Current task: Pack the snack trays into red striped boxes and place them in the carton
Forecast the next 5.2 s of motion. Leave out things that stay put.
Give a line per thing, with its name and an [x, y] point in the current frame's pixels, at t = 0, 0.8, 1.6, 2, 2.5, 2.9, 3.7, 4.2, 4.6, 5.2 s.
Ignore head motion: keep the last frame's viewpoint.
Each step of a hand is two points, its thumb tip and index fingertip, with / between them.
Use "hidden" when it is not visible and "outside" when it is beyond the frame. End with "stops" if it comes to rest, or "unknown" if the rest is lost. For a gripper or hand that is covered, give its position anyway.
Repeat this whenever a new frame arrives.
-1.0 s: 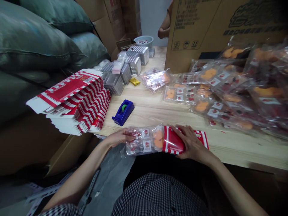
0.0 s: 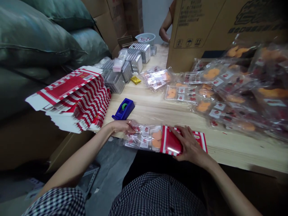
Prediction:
clear-wrapped snack tray: [145, 137] [155, 132] hidden hidden hidden hidden hidden hidden hidden hidden
red striped box: [183, 142] [179, 138] [179, 139] [188, 123] [189, 129] [189, 138] [194, 137] [191, 133] stops
left hand: [136, 135]/[135, 134] [154, 134]/[157, 135] [160, 136]/[166, 130] [165, 119]/[161, 109] [177, 120]/[171, 101] [174, 127]/[181, 115] [178, 125]/[181, 122] [176, 125]/[181, 120] [174, 122]/[180, 119] [174, 124]/[178, 121]
right hand: [175, 153]/[171, 127] [171, 148]/[168, 124] [171, 146]/[169, 125] [176, 129]/[205, 108] [212, 128]/[221, 116] [212, 137]/[214, 130] [213, 138]/[211, 138] [209, 133]/[209, 133] [220, 137]/[238, 130] [211, 133]/[215, 131]

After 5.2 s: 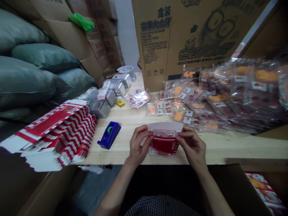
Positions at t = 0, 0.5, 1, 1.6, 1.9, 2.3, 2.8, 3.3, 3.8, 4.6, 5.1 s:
red striped box: [164, 142] [164, 143] [163, 144] [163, 144] [161, 152] [174, 194] [177, 199] [174, 198] [179, 199] [180, 202] [180, 203]
left hand: [150, 137]/[152, 133] [148, 135]/[144, 130] [155, 133]/[154, 131] [153, 135]/[156, 131] [151, 134]/[155, 131] [155, 163]/[158, 159] [157, 164]/[159, 160] [162, 160]/[163, 161] [169, 161]/[174, 158] [169, 163]/[173, 161] [157, 166]/[160, 161]
right hand: [178, 138]/[179, 135] [179, 134]/[181, 137] [176, 133]/[177, 129] [178, 132]/[178, 131] [175, 139]/[172, 136] [170, 156]/[168, 156] [171, 160]/[169, 156] [172, 163]/[169, 158] [177, 157]/[174, 157] [182, 164]/[174, 159] [187, 166]/[181, 163]

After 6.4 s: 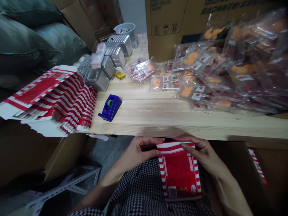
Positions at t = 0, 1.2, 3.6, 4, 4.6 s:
red striped box: [179, 171] [181, 172] [169, 118] stops
left hand: [162, 153]/[164, 145] [165, 145]/[165, 144] [102, 110]/[102, 114] [101, 120]/[101, 124] [167, 112]/[152, 96]
right hand: [183, 144]/[176, 140] [181, 147]/[175, 142] [178, 120]/[179, 114] [178, 119]/[178, 115] [175, 117]/[173, 122]

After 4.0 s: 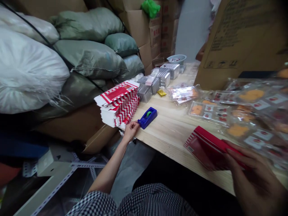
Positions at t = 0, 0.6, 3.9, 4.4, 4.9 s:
red striped box: [117, 92] [117, 92] [189, 110] [200, 174] [198, 168]
left hand: [139, 124]/[137, 127] [214, 143]/[197, 122] [152, 135]/[161, 123] [191, 161]/[187, 138] [212, 183]/[200, 143]
right hand: [223, 156]/[226, 152] [220, 153]/[217, 156] [198, 172]/[201, 151] unknown

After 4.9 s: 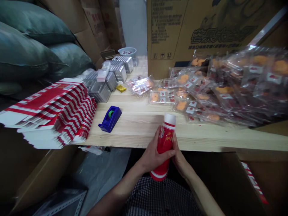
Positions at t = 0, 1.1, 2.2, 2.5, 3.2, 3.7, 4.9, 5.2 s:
red striped box: [165, 147] [167, 151] [172, 160] [169, 159] [162, 161] [170, 125] [165, 174] [165, 174]
left hand: [175, 154]/[162, 125] [166, 146]/[159, 134] [163, 141]/[163, 133] [159, 141]/[163, 136] [150, 143]/[151, 137] [151, 116]/[154, 110] [149, 140]/[153, 142] [150, 140]/[150, 137]
right hand: [176, 140]/[172, 128] [180, 144]/[172, 136] [185, 152]/[180, 133] [177, 145]/[184, 132] [176, 151]/[173, 139] [186, 123]/[192, 112] [177, 147]/[173, 143] [177, 149]/[175, 145]

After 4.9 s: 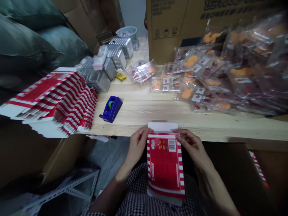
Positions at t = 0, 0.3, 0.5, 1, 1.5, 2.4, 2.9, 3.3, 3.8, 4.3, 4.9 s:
red striped box: [165, 163] [165, 163] [165, 161] [166, 165] [167, 165] [172, 165] [173, 167] [173, 166] [172, 164] [168, 166] [167, 157]
left hand: [148, 131]/[153, 132] [149, 131]/[150, 128] [150, 128]/[149, 118] [152, 132]/[154, 127] [153, 132]/[157, 125] [161, 132]/[163, 125] [161, 133]/[164, 128] [164, 138]/[167, 137] [165, 138]/[165, 131] [156, 132]/[156, 128] [164, 126]/[163, 119]
right hand: [178, 137]/[175, 133] [178, 139]/[177, 135] [177, 135]/[177, 132] [178, 140]/[181, 139] [180, 137]/[178, 128] [181, 134]/[180, 130] [188, 137]/[185, 131] [186, 138]/[186, 139] [185, 137]/[181, 138] [183, 152]/[180, 129] [176, 168]/[171, 153]

